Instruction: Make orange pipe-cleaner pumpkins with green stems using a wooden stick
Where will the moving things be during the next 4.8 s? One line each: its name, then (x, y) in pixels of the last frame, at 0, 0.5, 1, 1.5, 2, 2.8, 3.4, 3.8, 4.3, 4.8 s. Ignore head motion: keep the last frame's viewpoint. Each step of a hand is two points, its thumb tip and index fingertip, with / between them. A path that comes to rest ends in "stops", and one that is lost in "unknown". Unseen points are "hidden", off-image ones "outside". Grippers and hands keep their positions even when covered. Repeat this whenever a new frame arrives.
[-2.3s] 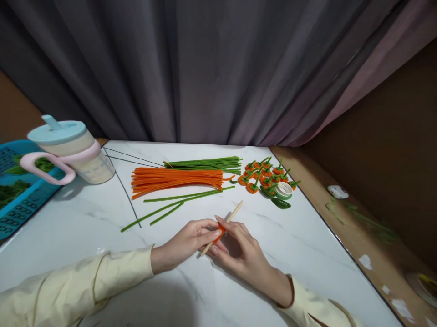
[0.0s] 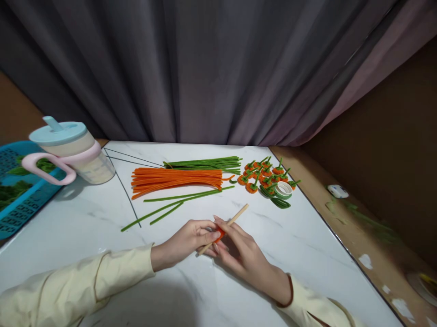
left hand: (222, 233)/(226, 235) (222, 232)/(224, 233) (222, 229)/(220, 232) (221, 229)/(217, 221) (220, 229)/(217, 224) stops
right hand: (220, 247)/(216, 220) (219, 244)/(226, 229) (219, 242)/(220, 225) (219, 242)/(219, 225) (217, 241)/(218, 227) (217, 241)/(210, 231) (217, 242)/(216, 233) (217, 242)/(217, 232) (218, 243)/(215, 233) (218, 241)/(218, 236)

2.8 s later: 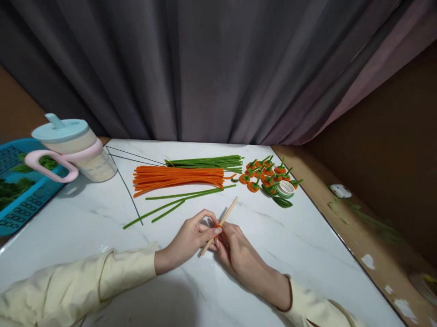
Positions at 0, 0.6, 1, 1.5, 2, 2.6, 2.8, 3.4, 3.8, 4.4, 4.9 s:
wooden stick: (220, 225) (222, 226) (222, 227) (221, 227) (222, 227) (224, 225) (228, 224) (226, 222) (230, 226) (224, 224) (225, 225)
coiled orange pipe cleaner: (216, 229) (217, 230) (218, 231) (218, 230) (218, 230) (220, 230) (221, 229) (217, 227) (217, 228) (214, 211) (215, 215)
left hand: (224, 228)/(216, 225) (225, 227)/(218, 225) (225, 229)/(219, 226) (224, 228)/(219, 226) (224, 227)/(219, 225) (223, 226)/(222, 223) (222, 222)/(222, 224) (219, 215)/(218, 225) (220, 220)/(217, 225) (209, 193)/(216, 199) (209, 198)/(215, 205)
right hand: (219, 240)/(213, 230) (220, 241)/(219, 232) (220, 240)/(219, 230) (220, 241)/(217, 232) (221, 240)/(220, 235) (221, 240)/(225, 222) (222, 238)/(226, 219) (242, 222)/(237, 213) (248, 215)/(244, 223) (226, 230)/(223, 228) (226, 229)/(224, 225)

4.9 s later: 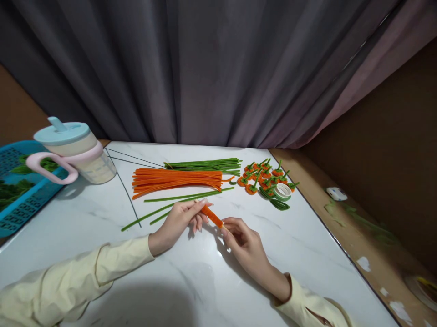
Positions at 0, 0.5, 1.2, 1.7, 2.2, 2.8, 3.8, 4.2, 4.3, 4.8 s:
coiled orange pipe cleaner: (212, 216) (211, 217) (212, 219) (213, 221) (214, 223) (217, 227) stops
left hand: (206, 200)/(212, 207) (205, 200)/(210, 207) (206, 202)/(211, 212) (209, 205)/(213, 215) (213, 212)/(213, 230) (221, 218)/(221, 236) (219, 217)/(212, 245) (219, 218)/(215, 244) (219, 218)/(214, 241) (219, 220)/(209, 242)
right hand: (223, 230)/(221, 227) (222, 231)/(221, 228) (223, 232)/(219, 230) (223, 233)/(218, 234) (222, 234)/(216, 236) (225, 236)/(218, 239) (227, 232)/(217, 231) (227, 234)/(217, 234) (228, 234)/(219, 238) (228, 238)/(221, 245)

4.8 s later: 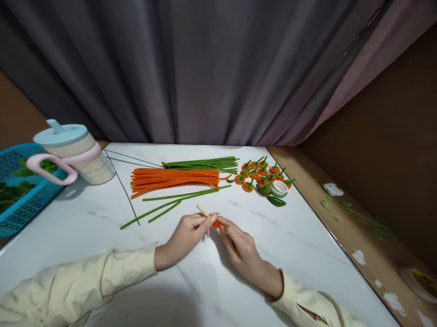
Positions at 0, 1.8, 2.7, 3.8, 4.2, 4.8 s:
wooden stick: (219, 226) (217, 232) (209, 310) (221, 322) outside (356, 250)
right hand: (224, 234)/(217, 240) (220, 232)/(217, 235) (217, 319)/(207, 306) outside/(235, 326) outside/(251, 326) (378, 273)/(369, 277)

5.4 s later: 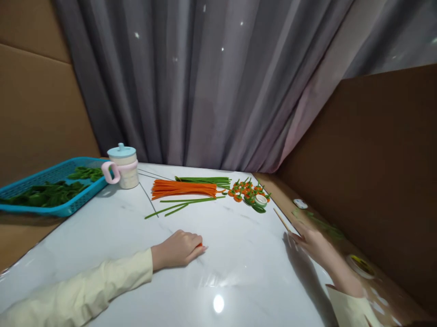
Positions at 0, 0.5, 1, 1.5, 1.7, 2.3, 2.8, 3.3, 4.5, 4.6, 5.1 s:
coiled orange pipe cleaner: (199, 244) (200, 246) (199, 245) (199, 203) (203, 199) (205, 197) (204, 200) (206, 199) (207, 199) (208, 199) (208, 206)
green pipe cleaner: (184, 201) (182, 201) (185, 185) (278, 171) (267, 175) (262, 176) (251, 179) (241, 179) (240, 183) (236, 187) (227, 190)
left hand: (205, 247)/(196, 251) (205, 251)/(194, 249) (202, 249)/(194, 249) (215, 186)/(209, 206) (219, 186)/(212, 203) (218, 184)/(214, 207) (219, 188)/(206, 206) (217, 187)/(214, 206) (220, 188)/(206, 203) (220, 188)/(206, 203) (217, 190)/(224, 211)
right hand: (288, 230)/(288, 229) (185, 201)/(186, 203) (186, 184)/(181, 187) (259, 172)/(245, 173) (249, 181)/(235, 188) (247, 183)/(235, 190) (237, 186)/(225, 193) (229, 184)/(226, 189) (228, 186)/(223, 194) (226, 189)/(222, 195) (226, 189)/(224, 200)

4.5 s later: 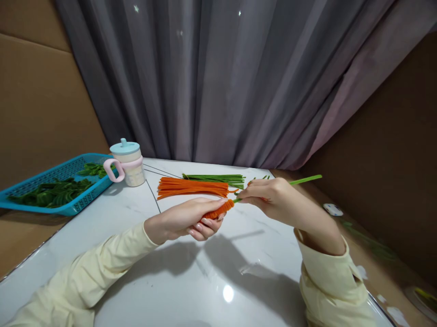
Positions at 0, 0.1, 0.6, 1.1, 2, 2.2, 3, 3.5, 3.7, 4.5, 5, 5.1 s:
coiled orange pipe cleaner: (216, 212) (217, 212) (217, 221) (214, 229) (215, 220) (215, 220) (216, 217) (215, 216) (215, 216) (214, 217) (214, 214) (213, 213)
green pipe cleaner: (263, 193) (256, 197) (244, 202) (243, 204) (242, 204) (246, 202) (237, 204) (236, 204) (235, 204) (233, 205) (231, 202) (233, 201)
left hand: (234, 198)/(214, 217) (234, 198)/(214, 217) (230, 200)/(239, 229) (235, 212)/(231, 231) (234, 202)/(218, 225) (234, 202)/(216, 224) (235, 198)/(217, 222) (234, 198)/(215, 221) (235, 198)/(215, 221) (233, 198)/(221, 220) (230, 197)/(223, 215) (229, 196)/(221, 213)
right hand: (245, 195)/(237, 204) (242, 198)/(236, 206) (242, 199)/(239, 214) (244, 202)/(236, 216) (238, 203)/(233, 211) (244, 198)/(238, 209) (237, 199)/(233, 213) (239, 200)/(233, 208) (240, 197)/(234, 210) (238, 199)/(232, 213) (239, 197)/(233, 204) (250, 195)/(240, 197)

